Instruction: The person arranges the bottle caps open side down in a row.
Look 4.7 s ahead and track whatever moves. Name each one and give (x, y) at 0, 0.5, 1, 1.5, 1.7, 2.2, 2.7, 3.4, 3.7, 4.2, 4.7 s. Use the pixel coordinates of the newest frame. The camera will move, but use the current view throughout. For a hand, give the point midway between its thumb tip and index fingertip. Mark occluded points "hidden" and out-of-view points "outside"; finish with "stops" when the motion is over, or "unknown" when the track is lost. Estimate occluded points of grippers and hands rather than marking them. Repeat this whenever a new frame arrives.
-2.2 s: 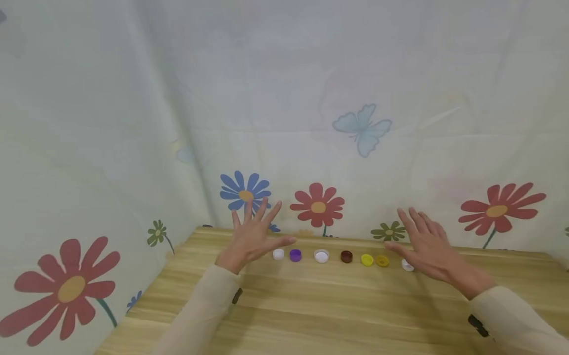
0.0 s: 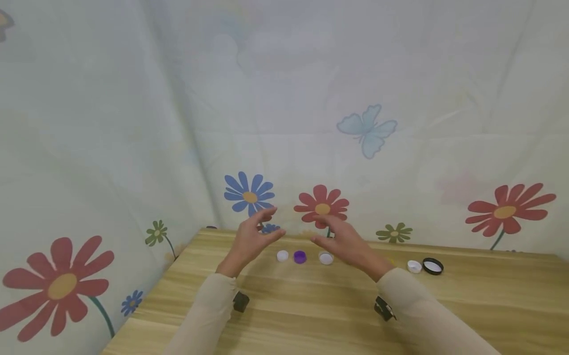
left hand: (275, 220) (273, 224) (269, 227) (269, 233) (269, 235) (271, 242) (270, 243) (274, 251) (274, 252) (273, 249) (271, 244)
right hand: (306, 228) (291, 228) (285, 230) (286, 237) (286, 237) (282, 243) (282, 247) (280, 251) (278, 250) (277, 248) (275, 242)

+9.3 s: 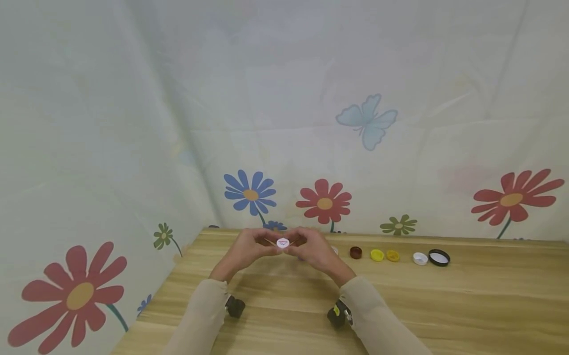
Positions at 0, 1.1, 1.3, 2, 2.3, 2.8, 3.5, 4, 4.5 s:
small white bottle cap with printed top: (283, 243) (281, 255) (281, 257) (281, 262) (281, 265) (281, 267) stops
left hand: (277, 243) (274, 254) (274, 257) (274, 262) (273, 264) (274, 266) stops
right hand: (278, 242) (278, 254) (277, 256) (278, 262) (278, 264) (278, 267) stops

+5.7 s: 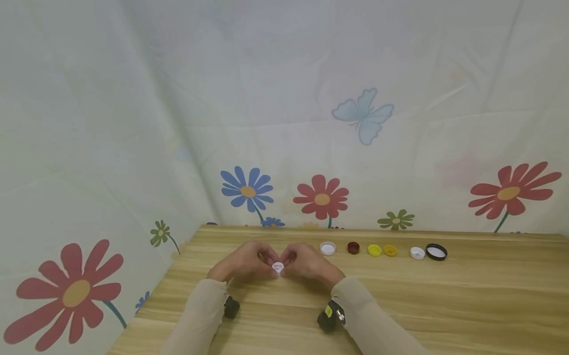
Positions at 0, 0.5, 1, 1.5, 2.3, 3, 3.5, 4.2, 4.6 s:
left hand: (273, 266) (272, 266) (272, 266) (272, 265) (274, 262) (274, 251) (276, 238) (284, 238) (288, 240)
right hand: (277, 266) (276, 266) (276, 266) (276, 266) (275, 265) (277, 258) (288, 245) (297, 238) (298, 239)

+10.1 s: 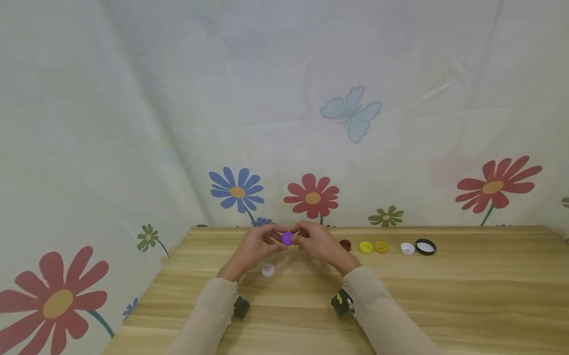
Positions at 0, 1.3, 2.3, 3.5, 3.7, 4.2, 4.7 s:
purple bottle cap: (287, 239) (289, 243) (290, 251) (289, 257) (290, 258) stops
left hand: (283, 238) (283, 244) (284, 251) (284, 257) (284, 258) stops
right hand: (285, 235) (285, 244) (286, 252) (287, 258) (287, 259) (287, 262) (288, 263)

